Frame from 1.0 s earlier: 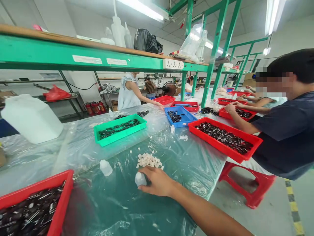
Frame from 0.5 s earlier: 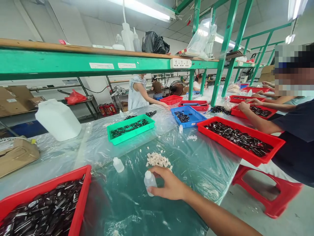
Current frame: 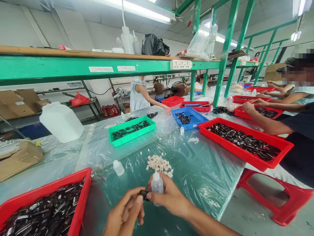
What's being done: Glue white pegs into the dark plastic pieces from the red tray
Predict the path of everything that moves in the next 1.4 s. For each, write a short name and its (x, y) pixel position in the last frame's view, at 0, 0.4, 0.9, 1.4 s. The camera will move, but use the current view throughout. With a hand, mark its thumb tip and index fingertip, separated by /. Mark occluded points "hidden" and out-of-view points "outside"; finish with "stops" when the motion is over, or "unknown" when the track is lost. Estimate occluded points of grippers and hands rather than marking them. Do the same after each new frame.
translucent glue squeeze bottle: (157, 187) (147, 164) (140, 178) (140, 176)
dark plastic piece: (144, 195) (133, 201) (123, 200) (122, 199)
left hand: (145, 192)/(146, 189) (135, 203)/(140, 196) (123, 196)/(124, 199) (123, 196)/(124, 197)
right hand: (146, 200)/(151, 189) (139, 176)/(140, 163) (141, 184)/(137, 171) (142, 174)/(139, 170)

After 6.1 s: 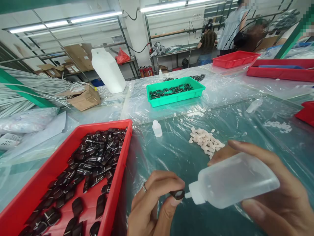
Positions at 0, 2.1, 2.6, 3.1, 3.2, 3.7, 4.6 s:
translucent glue squeeze bottle: (234, 181) hidden hidden (180, 167) stops
dark plastic piece: (178, 194) (179, 195) (177, 191) (175, 190) (175, 190) (190, 207) (188, 216)
left hand: (177, 191)/(186, 189) (183, 197)/(188, 188) (178, 190)/(185, 186) unknown

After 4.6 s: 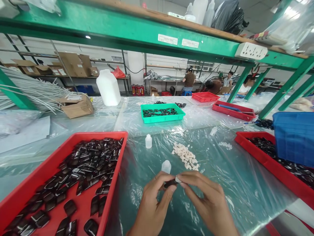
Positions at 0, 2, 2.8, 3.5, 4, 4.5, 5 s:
dark plastic piece: (170, 184) (175, 189) (173, 190) (183, 195) hidden hidden hidden
small white peg: (178, 180) (182, 186) (181, 187) (190, 192) hidden hidden hidden
left hand: (174, 185)/(179, 183) (179, 187)/(179, 192) (177, 189)/(178, 190) unknown
right hand: (183, 185)/(178, 182) (199, 156)/(199, 160) (185, 189)/(180, 188) (189, 200)/(187, 195) outside (194, 160)/(193, 157) (169, 176)/(167, 164)

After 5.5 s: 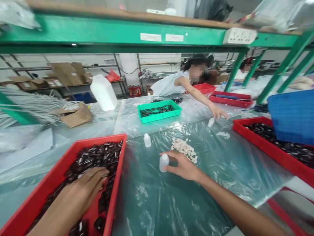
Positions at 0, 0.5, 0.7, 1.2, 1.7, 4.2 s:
translucent glue squeeze bottle: (164, 163) (171, 153) (171, 159) (170, 165) (175, 165) (182, 172)
dark plastic piece: hidden (163, 174) (153, 168) (153, 172) (155, 173) (158, 174)
left hand: (104, 182)/(112, 176) (164, 169)/(160, 166) (155, 171)/(154, 168) (154, 174)/(156, 168) (155, 174)/(157, 168) (157, 176)/(160, 170)
right hand: (162, 168)/(160, 156) (173, 155)/(169, 148) (172, 163)/(167, 151) (170, 170)/(164, 160) (175, 170)/(168, 159) (181, 178)/(171, 165)

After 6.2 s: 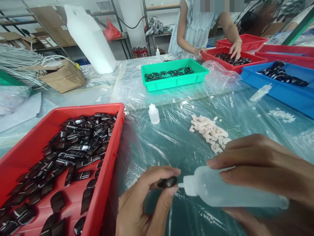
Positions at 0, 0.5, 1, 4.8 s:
translucent glue squeeze bottle: hidden (218, 151) (211, 168) hidden

